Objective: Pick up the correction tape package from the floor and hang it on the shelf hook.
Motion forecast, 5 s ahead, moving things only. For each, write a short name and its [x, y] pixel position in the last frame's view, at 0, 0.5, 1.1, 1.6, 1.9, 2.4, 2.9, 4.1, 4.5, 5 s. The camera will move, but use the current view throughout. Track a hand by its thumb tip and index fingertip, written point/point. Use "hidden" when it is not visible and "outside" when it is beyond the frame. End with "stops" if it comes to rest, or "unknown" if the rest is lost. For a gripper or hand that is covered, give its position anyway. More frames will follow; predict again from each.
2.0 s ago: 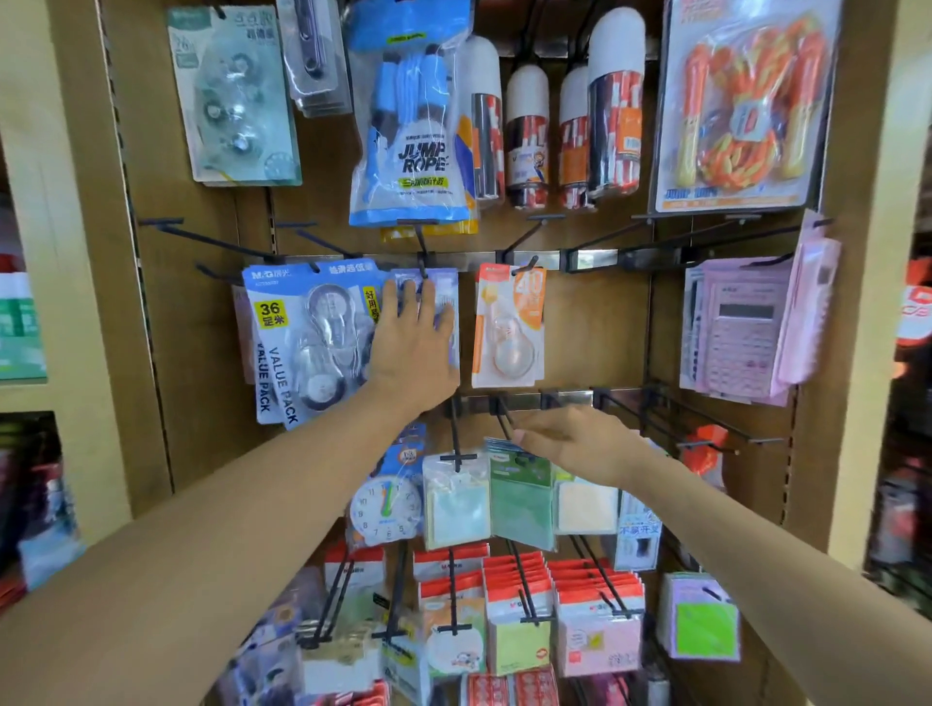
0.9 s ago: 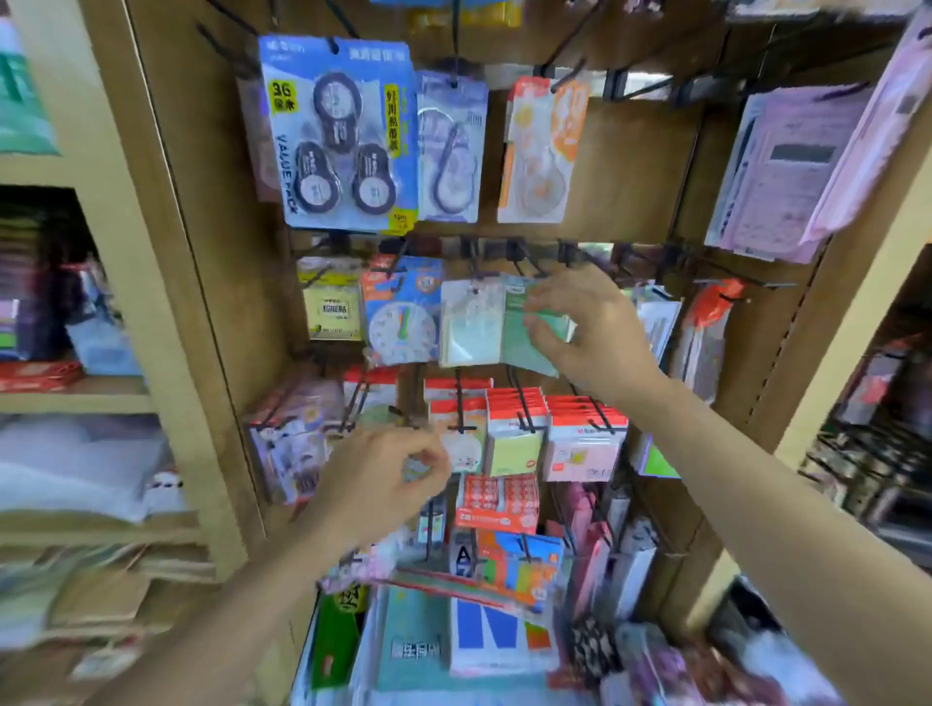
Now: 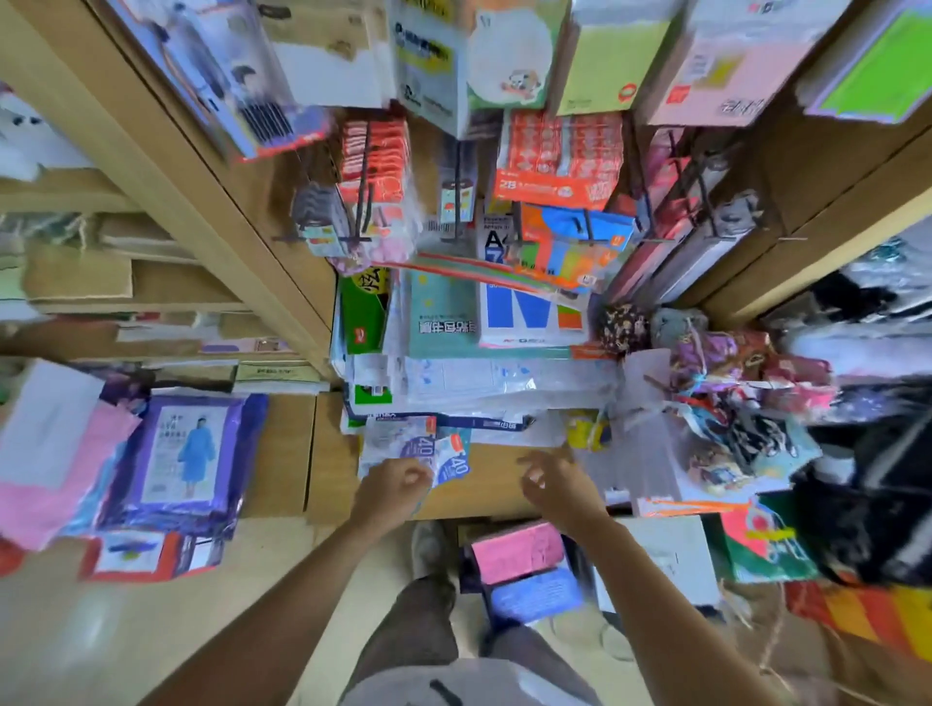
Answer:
white and blue 40 correction tape pack: [398, 440] [398, 440] [405, 437] [400, 442] [398, 441] [390, 465] [423, 452] hidden hidden hidden
white and blue 40 correction tape pack: [443, 461] [443, 461] [443, 461] [439, 462] [456, 468] [487, 479] [532, 462] hidden hidden hidden
left hand: [431, 479]/[434, 490] [405, 488]/[409, 485] [415, 471]/[400, 432] [390, 457]/[368, 436] [392, 460]/[372, 450] [385, 480]/[371, 474] [420, 477]/[397, 465] unknown
right hand: [526, 485]/[515, 468] [487, 499]/[484, 495] [449, 482]/[451, 489] [430, 474]/[433, 475] [456, 482]/[460, 477] [498, 483]/[497, 488] [549, 475]/[559, 492] unknown

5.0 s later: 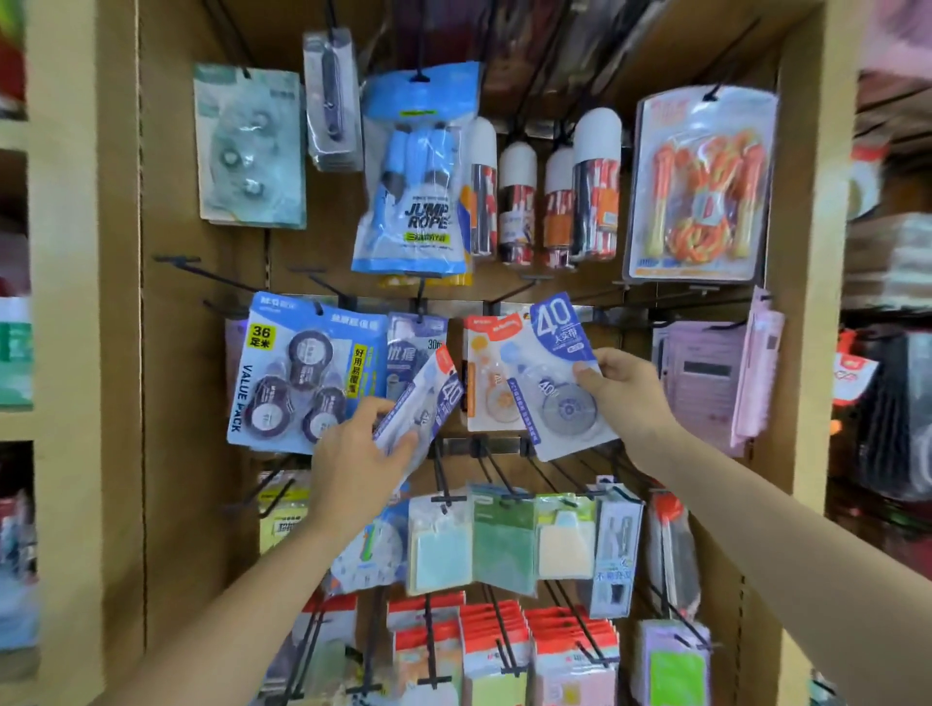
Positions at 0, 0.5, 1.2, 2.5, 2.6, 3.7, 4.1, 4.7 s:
white and blue 40 correction tape pack: [422, 408] [428, 407] [432, 389] [443, 367] [447, 363] [405, 365] [405, 366] [419, 379]
white and blue 40 correction tape pack: [550, 376] [530, 386] [464, 379] stops
left hand: [408, 430]/[393, 412] [419, 435]/[400, 413] [422, 431]/[394, 401] [405, 511]/[403, 507] [404, 511]/[404, 506] [403, 516]/[402, 507] [401, 515]/[401, 508] [379, 533]/[386, 507]
right hand: [573, 359]/[573, 365] [557, 365]/[561, 372] [485, 378]/[505, 361] [451, 332]/[453, 323] [450, 329]/[455, 323] [425, 407]/[412, 358] [416, 397]/[405, 353] [465, 469]/[459, 457]

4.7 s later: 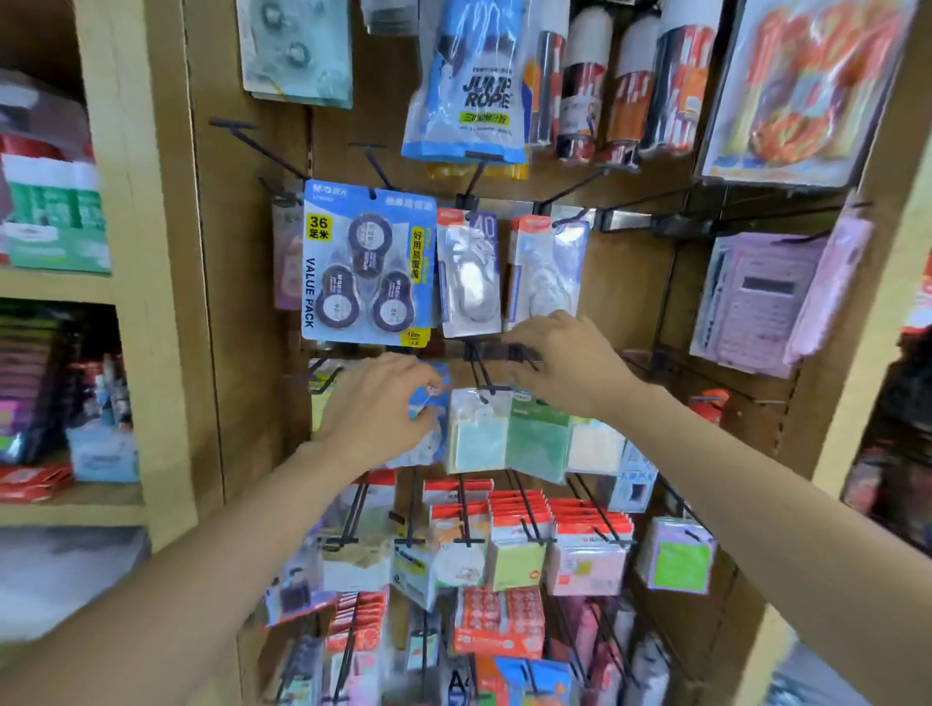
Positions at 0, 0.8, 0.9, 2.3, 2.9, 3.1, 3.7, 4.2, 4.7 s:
left hand: [425, 414]/[432, 392] outside outside outside outside outside outside outside outside
right hand: [510, 362]/[503, 352] outside outside outside outside outside outside outside outside

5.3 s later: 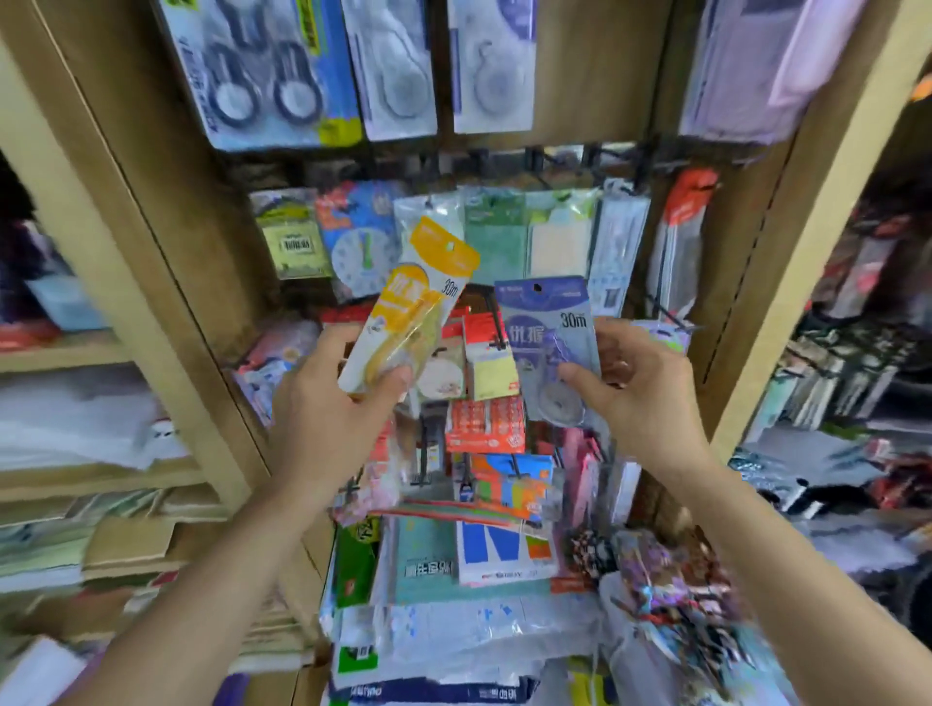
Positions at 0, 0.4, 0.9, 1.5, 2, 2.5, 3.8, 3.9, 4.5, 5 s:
yellow correction tape pack: [409, 309] [300, 86] [233, 73] [169, 104] [147, 85] [228, 41] [363, 11] [362, 18] [360, 12] [381, 7]
purple 30m correction tape pack: [552, 352] [477, 73] outside outside [355, 5] outside hidden hidden hidden hidden
left hand: [407, 370]/[376, 341] [320, 179]/[279, 157] [274, 151]/[239, 138] [223, 166]/[187, 150] [215, 162]/[180, 143] [280, 111]/[245, 91] [361, 59]/[349, 53] [361, 66]/[351, 57] [359, 55]/[354, 51] [400, 69]/outside
right hand: [564, 370]/[571, 330] [555, 179]/[570, 115] outside outside [417, 14]/outside [467, 161]/[486, 179] [483, 156]/[485, 173] stops

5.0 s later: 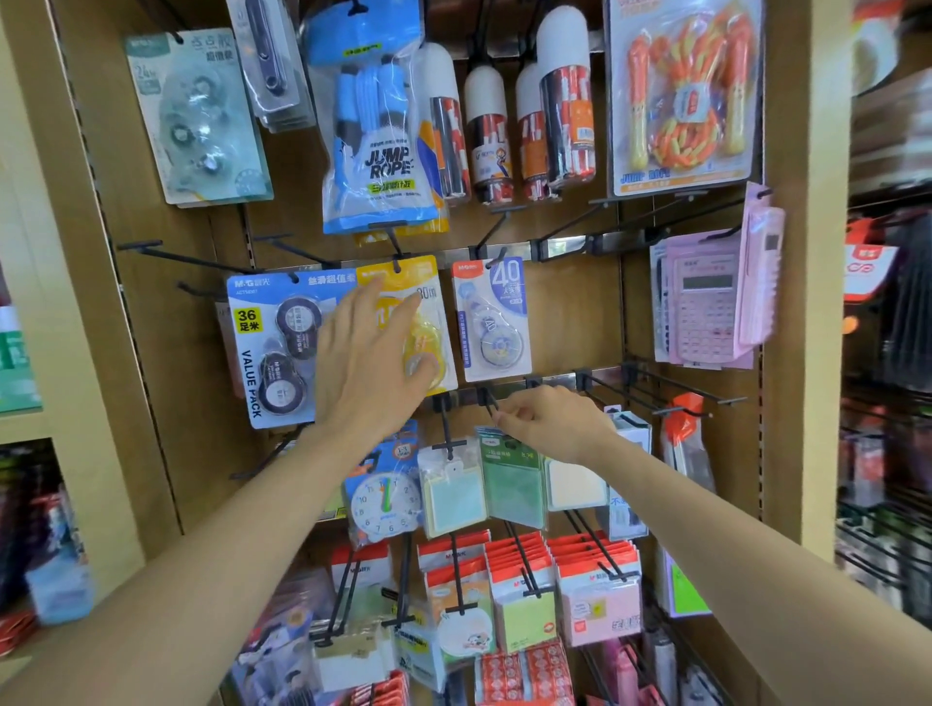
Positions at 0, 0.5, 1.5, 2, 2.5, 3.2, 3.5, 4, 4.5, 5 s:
yellow correction tape pack: [412, 323] [429, 325] [405, 354] stops
left hand: [423, 354]/[408, 295] [436, 354]/[420, 292] outside outside outside outside outside outside outside outside
right hand: [495, 408]/[497, 413] [494, 410]/[498, 418] [577, 624]/[566, 611] outside outside outside outside outside outside outside

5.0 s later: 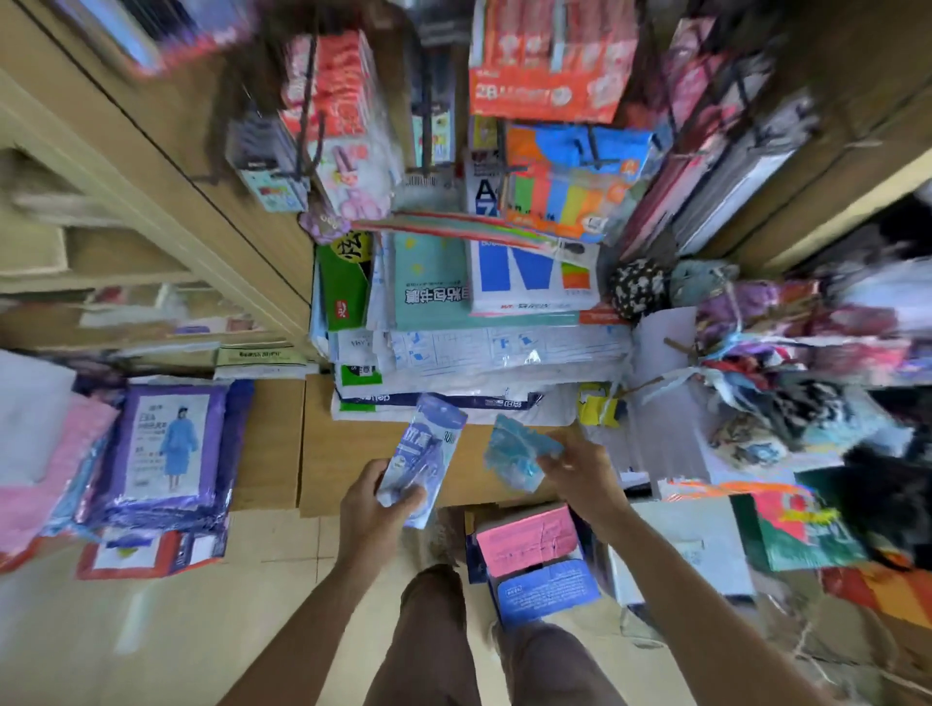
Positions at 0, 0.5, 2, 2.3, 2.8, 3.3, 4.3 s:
teal correction tape pack: [520, 453] [590, 380] hidden hidden hidden hidden hidden
purple 30m correction tape pack: [421, 459] [397, 299] hidden hidden hidden hidden hidden
left hand: [419, 493]/[410, 482] [403, 361]/[377, 335] unknown
right hand: [543, 458]/[539, 449] [627, 351]/[625, 343] unknown

